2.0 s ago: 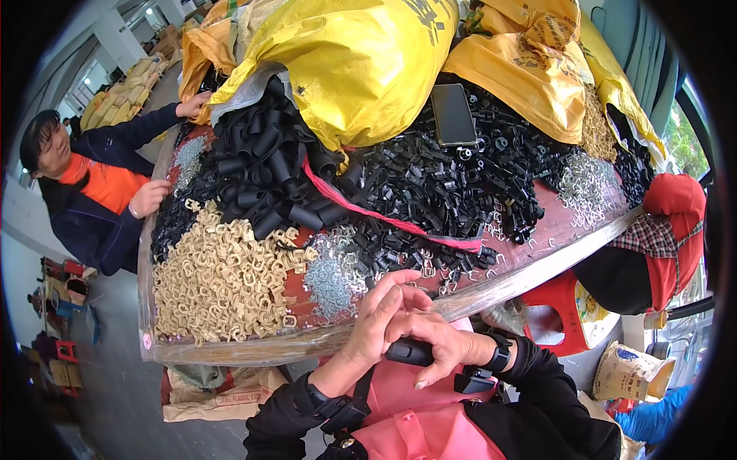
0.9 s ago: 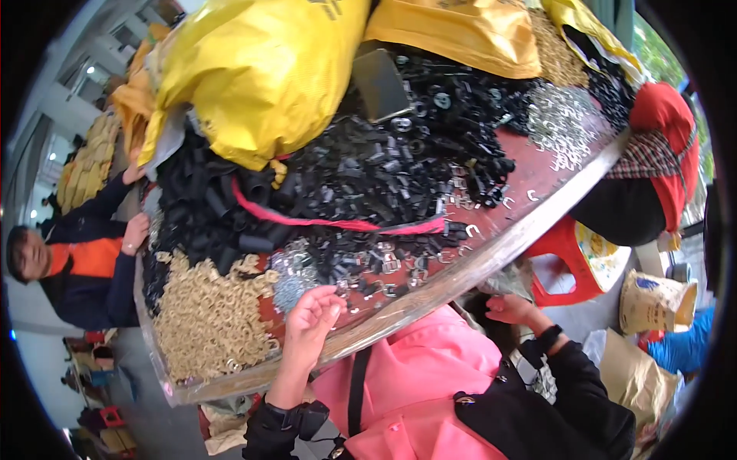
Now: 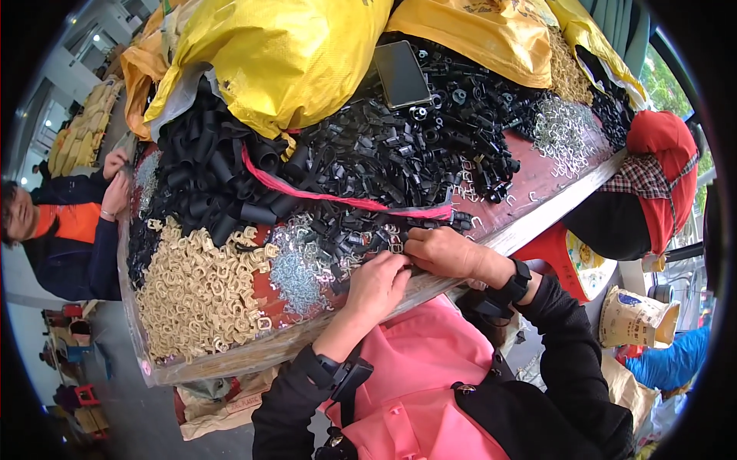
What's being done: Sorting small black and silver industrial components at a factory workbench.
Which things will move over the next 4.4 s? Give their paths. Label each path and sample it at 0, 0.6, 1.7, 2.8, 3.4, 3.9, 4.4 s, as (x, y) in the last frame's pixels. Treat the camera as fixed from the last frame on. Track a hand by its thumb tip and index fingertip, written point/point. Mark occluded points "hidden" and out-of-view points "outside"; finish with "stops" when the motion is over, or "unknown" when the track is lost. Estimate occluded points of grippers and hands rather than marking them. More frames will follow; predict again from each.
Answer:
left hand: (406, 272)/(405, 264) (407, 260)/(404, 255) (402, 263)/(399, 255) (380, 271)/(380, 269) (323, 279)/(322, 271) (270, 217)/(263, 207) (322, 219)/(317, 207)
right hand: (417, 261)/(416, 255) (422, 251)/(421, 245) (410, 258)/(411, 264) (414, 280)/(416, 283) (414, 277)/(418, 280) (408, 279)/(411, 278) (409, 287)/(411, 285)

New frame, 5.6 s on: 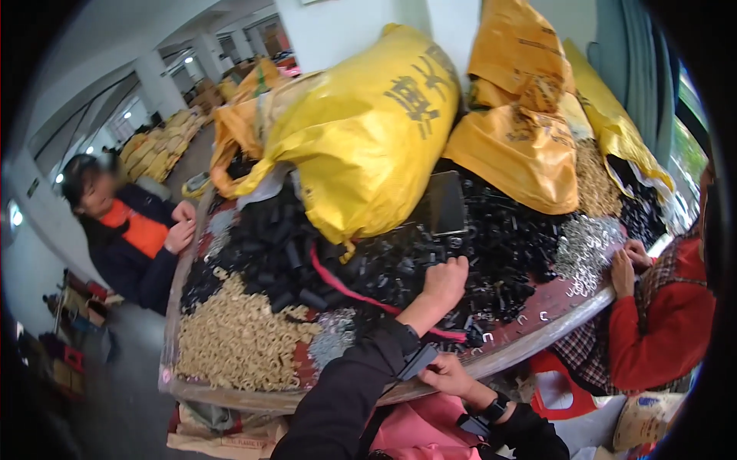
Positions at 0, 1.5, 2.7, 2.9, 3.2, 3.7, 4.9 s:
black plastic inner housing: hidden (397, 376) (392, 390) (394, 394) (392, 388) (393, 387) (385, 366)
left hand: (456, 276)/(457, 270) (390, 378)/(403, 371) (383, 392)/(398, 385) (385, 393)/(399, 386) (382, 391)/(396, 383) (383, 392)/(397, 383) (377, 378)/(384, 367)
right hand: (418, 373)/(418, 370) (403, 390)/(401, 383) (403, 413)/(390, 398) (402, 415)/(387, 397) (400, 411)/(386, 392) (400, 407)/(390, 390) (390, 395)/(387, 377)

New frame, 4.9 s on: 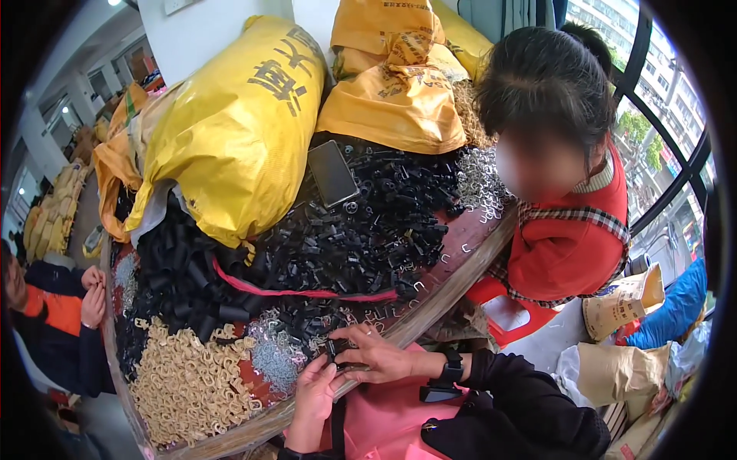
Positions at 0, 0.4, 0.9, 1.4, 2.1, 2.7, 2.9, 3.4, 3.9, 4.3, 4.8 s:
left hand: (331, 366)/(332, 353) (331, 365)/(332, 353) (327, 360)/(328, 349) (327, 354)/(327, 344) (317, 359)/(318, 347) stops
right hand: (352, 378)/(340, 361) (351, 377)/(339, 360) (345, 372)/(335, 356) (348, 368)/(341, 353) (346, 374)/(330, 355) (344, 376)/(332, 358) (345, 376)/(332, 357) (345, 376)/(331, 357) (347, 376)/(333, 358) (348, 358)/(344, 346) (339, 368)/(338, 361)

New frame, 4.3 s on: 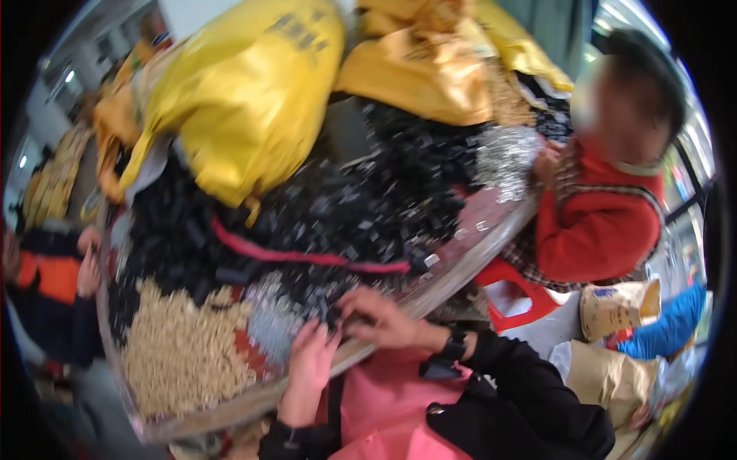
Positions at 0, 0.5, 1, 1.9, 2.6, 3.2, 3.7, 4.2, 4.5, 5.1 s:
black plastic inner housing: (333, 320) (322, 321) (325, 319) (340, 348) (344, 356) (342, 339) (335, 325) stops
left hand: (322, 328)/(323, 317) (312, 328)/(316, 313) (315, 326)/(320, 312) (332, 360)/(339, 342) (346, 365)/(349, 345) (331, 352)/(339, 340) (326, 337)/(332, 326) (327, 333)/(330, 319) (322, 331)/(327, 319) (326, 335)/(331, 321)
right hand: (351, 331)/(348, 318) (340, 341)/(340, 334) (339, 336)/(338, 328) (361, 354)/(354, 348) (356, 362)/(350, 357) (373, 302)/(377, 290) (360, 295)/(359, 293) (355, 319)/(354, 319) stops

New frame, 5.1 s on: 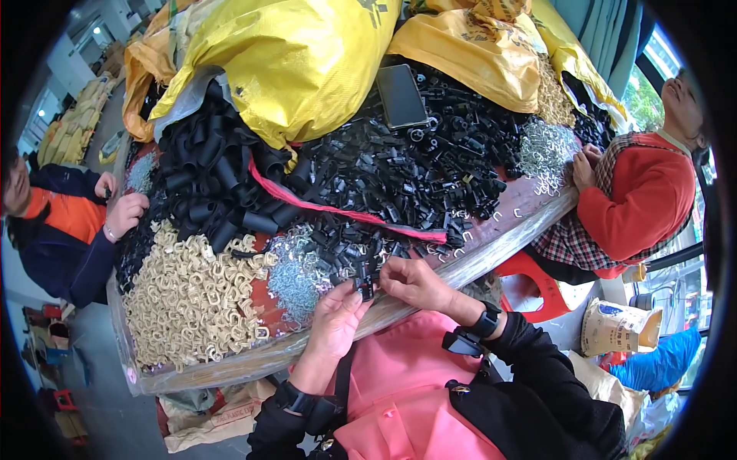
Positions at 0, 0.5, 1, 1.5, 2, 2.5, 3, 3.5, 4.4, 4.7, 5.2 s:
black plastic inner housing: (365, 282) (372, 290) (377, 295) (281, 303) (257, 319) (269, 317) (274, 301) (301, 296) (315, 306) (298, 297) (310, 294)
small silver U-shaped clip: (377, 286) (375, 302) hidden hidden hidden hidden hidden hidden hidden hidden hidden
beige plastic clip: hidden hidden hidden hidden hidden hidden (290, 297) (315, 301) (319, 313) (300, 305) (314, 303)
left hand: (354, 296)/(360, 282) (361, 302)/(369, 288) (368, 305)/(375, 294) (280, 318)/(283, 306) (256, 330)/(257, 319) (266, 331)/(268, 318) (274, 314)/(277, 300) (299, 311)/(299, 298) (311, 316)/(315, 304) (297, 310)/(297, 300) (310, 308)/(310, 297)
right hand: (385, 283)/(387, 284) (387, 295)/(389, 290) (390, 310)/(390, 302) (328, 302)/(327, 295) (271, 280)/(262, 271) (271, 278)/(263, 273) (293, 299)/(284, 300) (320, 298)/(315, 291) (316, 309)/(316, 301) (349, 294)/(346, 286) (337, 299)/(331, 295)

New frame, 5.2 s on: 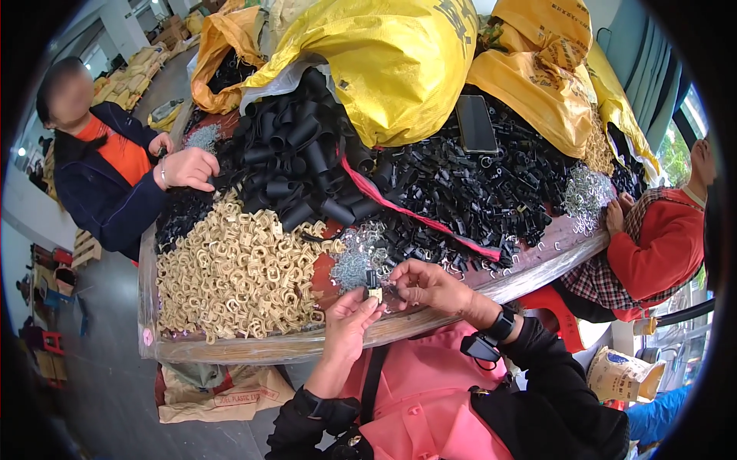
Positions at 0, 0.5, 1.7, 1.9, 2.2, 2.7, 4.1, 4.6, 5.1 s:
black plastic inner housing: (373, 286) (388, 288) (345, 271) (346, 272) (345, 270) (348, 268) (366, 279) (372, 292) (378, 293)
black plastic tube sleeve: hidden hidden hidden hidden hidden (394, 175) (397, 270) (398, 285) (400, 291)
left hand: (371, 299)/(371, 289) (382, 301)/(384, 289) (350, 285)/(359, 279) (344, 284)/(352, 277) (342, 284)/(349, 276) (343, 284)/(348, 272) (351, 286)/(355, 271) (370, 295)/(374, 285) (380, 295)/(383, 288)
right hand: (402, 293)/(396, 289) (400, 299)/(392, 289) (391, 219)/(389, 208) (381, 212)/(378, 199) (378, 211)/(375, 191) (395, 178)/(390, 157) (391, 278)/(385, 265) (392, 295)/(383, 281) (394, 295)/(386, 288)

